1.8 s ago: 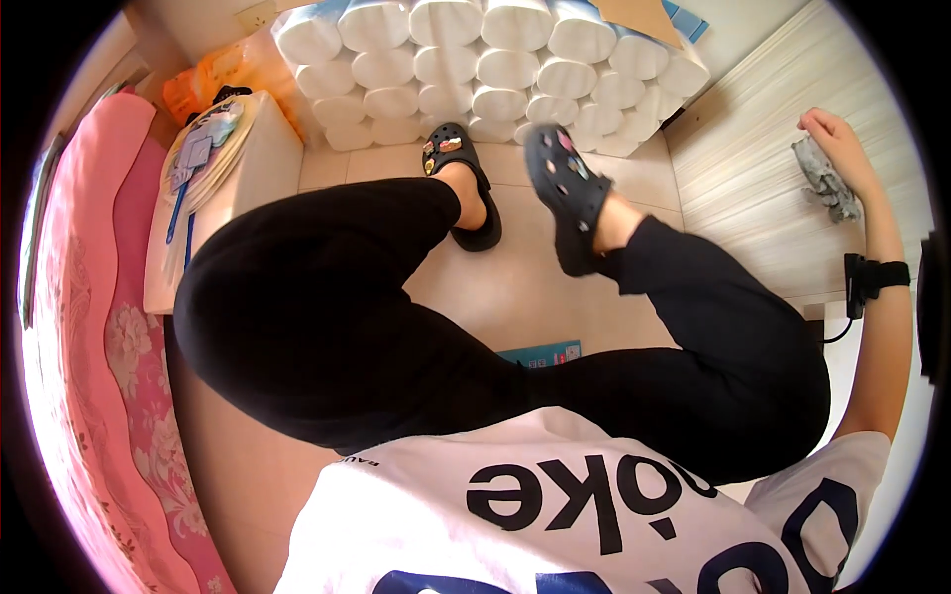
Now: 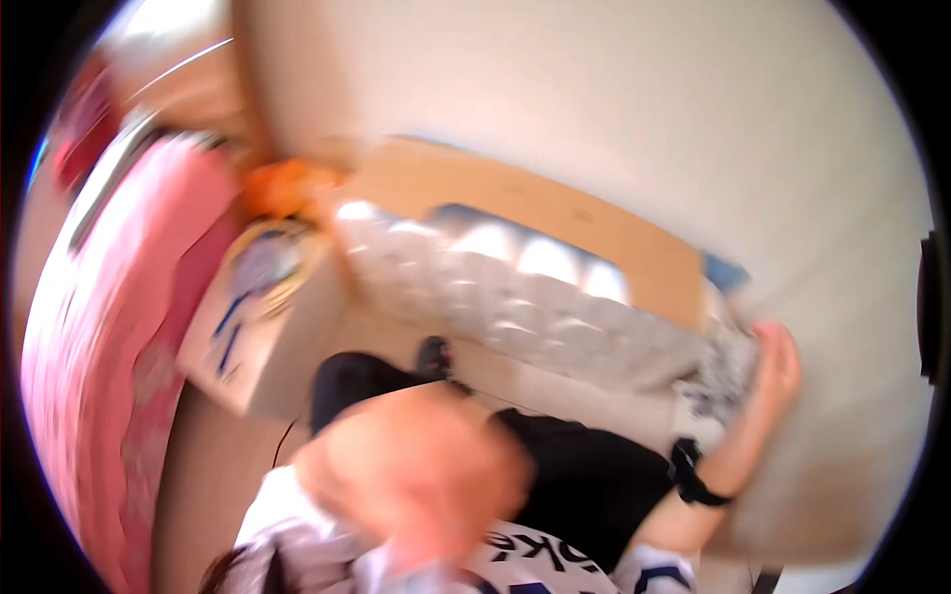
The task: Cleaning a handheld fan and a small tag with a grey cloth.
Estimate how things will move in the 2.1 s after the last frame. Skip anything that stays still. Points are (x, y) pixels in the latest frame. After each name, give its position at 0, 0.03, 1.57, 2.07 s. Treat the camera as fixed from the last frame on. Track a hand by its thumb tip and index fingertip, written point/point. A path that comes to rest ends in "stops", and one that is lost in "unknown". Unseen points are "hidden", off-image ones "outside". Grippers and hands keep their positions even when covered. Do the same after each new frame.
grey cloth: (722, 374) (721, 374) (677, 295) (670, 289)
left hand: (415, 592)/(458, 580) (504, 535)/(530, 515) (657, 413)/(663, 400) (632, 424)/(638, 410)
right hand: (762, 321)/(747, 320) (775, 324)/(759, 323) (664, 265)/(658, 247) (662, 259)/(658, 240)

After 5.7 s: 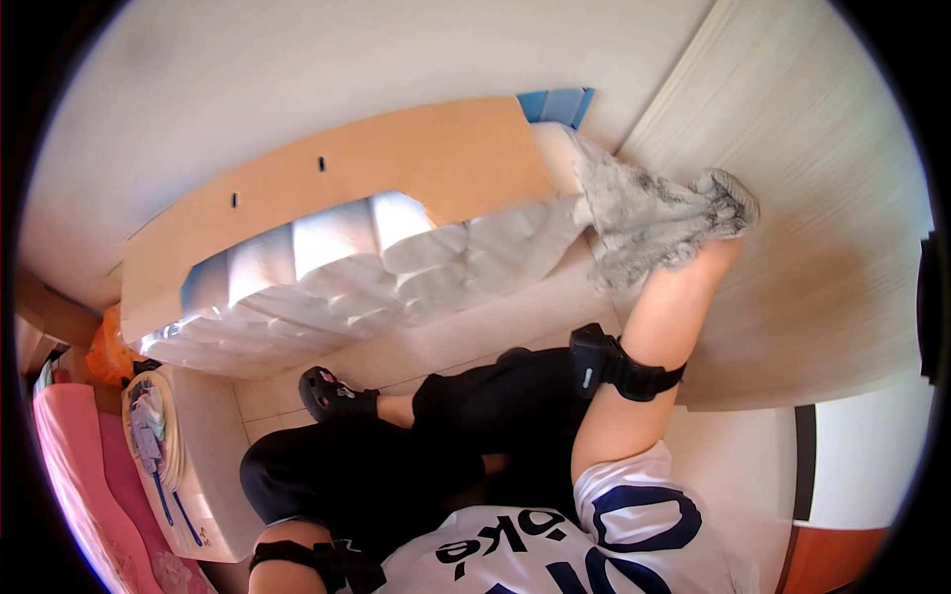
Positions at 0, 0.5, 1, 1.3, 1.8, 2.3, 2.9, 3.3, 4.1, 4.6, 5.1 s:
grey cloth: (661, 220) (532, 269) (429, 296) (402, 294) (381, 315) (342, 334) (331, 316) (328, 313) (332, 316) (332, 313) (359, 308)
right hand: (717, 188)/(706, 178) (578, 152)/(545, 161) (455, 196)/(449, 205) (426, 217)/(424, 221) (396, 267)/(403, 259) (376, 297)/(384, 275) (384, 308)/(390, 307) (384, 312)/(380, 317) (367, 325)/(367, 328) (376, 313)/(378, 320) (405, 330)/(411, 325)

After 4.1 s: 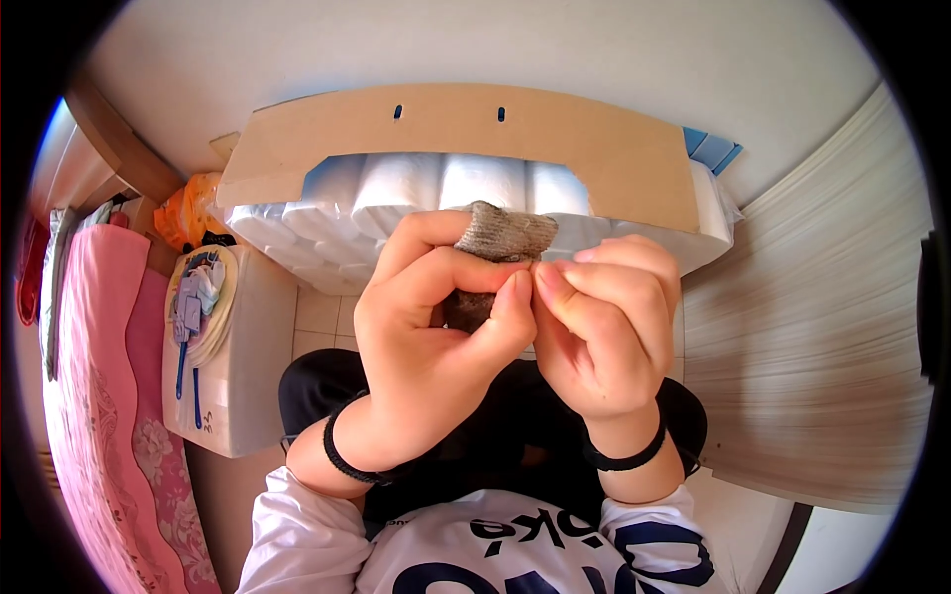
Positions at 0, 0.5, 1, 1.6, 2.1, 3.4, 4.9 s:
grey cloth: (499, 249) (501, 246) (530, 252) (538, 293) (539, 308) (538, 289) (536, 265)
left hand: (525, 284)/(517, 267) (524, 278)/(512, 269) (536, 294)/(535, 271) (530, 323)/(542, 312) (561, 357)/(553, 321) (552, 350)/(557, 338) (553, 356)/(552, 254)
right hand: (527, 271)/(543, 272) (538, 264)/(554, 269) (563, 289)/(574, 287) (574, 322)/(577, 319) (579, 342)/(586, 336) (574, 351)/(579, 343) (565, 325)/(586, 268)

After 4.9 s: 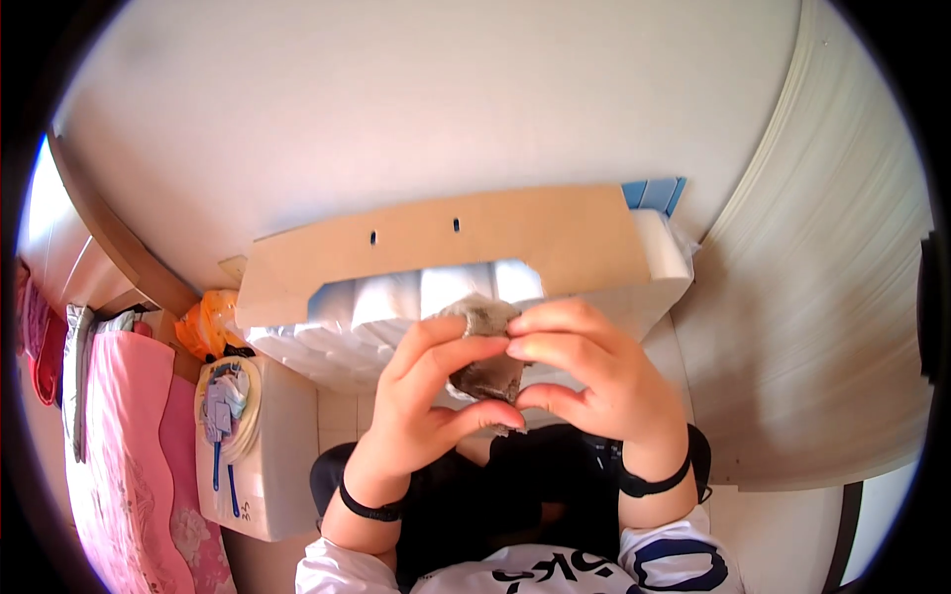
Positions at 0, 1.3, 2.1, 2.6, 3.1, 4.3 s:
grey cloth: (484, 345) (383, 355) (490, 388) (356, 341) (449, 339) (456, 257)
left hand: (517, 412)/(493, 334) (355, 388)/(399, 368) (445, 386)/(458, 363) (341, 315)/(339, 300) (388, 320)/(386, 304) (453, 308)/(449, 257)
right hand: (521, 386)/(515, 341) (569, 353)/(589, 385) (738, 253)/(742, 272) (524, 314)/(534, 277) (514, 308)/(511, 295) (463, 295)/(469, 263)

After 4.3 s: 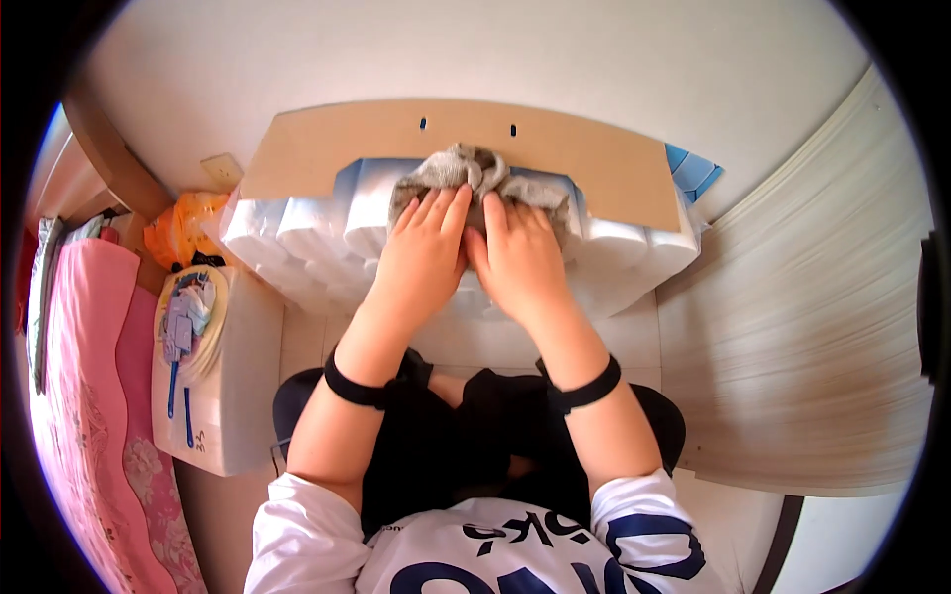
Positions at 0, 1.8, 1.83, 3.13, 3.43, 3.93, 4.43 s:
grey cloth: (475, 187) (527, 216) (525, 217) (513, 202) (502, 206) (536, 215) (536, 215)
left hand: (461, 241)/(468, 186) (453, 297)/(490, 253) (459, 312)/(499, 264) (480, 261)/(481, 218) (472, 266)/(474, 225) (526, 276)/(530, 211) (506, 232)/(471, 176)
right hand: (475, 228)/(488, 197) (562, 218)/(582, 188) (560, 222)/(581, 192) (544, 205)/(560, 180) (538, 206)/(558, 185) (538, 265)/(541, 203) (548, 239)/(587, 198)

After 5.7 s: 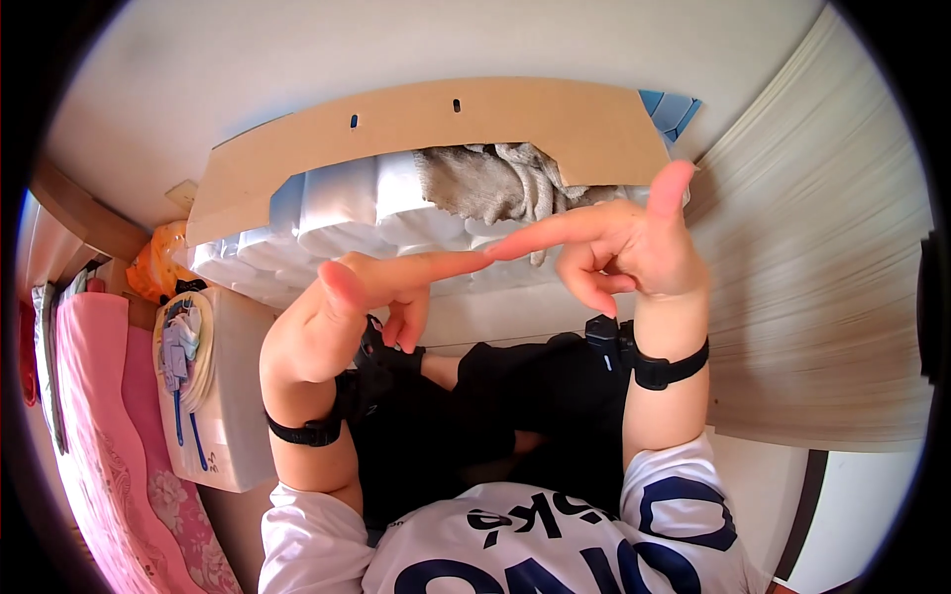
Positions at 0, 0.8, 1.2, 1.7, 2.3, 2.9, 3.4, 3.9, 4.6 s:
left hand: (331, 266)/(476, 258) (463, 318)/(474, 279) (463, 311)/(479, 278) (425, 239)/(440, 219) (417, 227)/(424, 211) (404, 235)/(406, 228) (422, 234)/(425, 230) (422, 237)/(423, 230) (428, 261)/(427, 263)
right hand: (704, 155)/(498, 252) (641, 156)/(629, 229) (648, 156)/(631, 212) (506, 233)/(466, 176) (473, 245)/(450, 185) (473, 271)/(436, 205) (558, 184)/(460, 178) (516, 218)/(456, 194) (473, 282)/(459, 266)

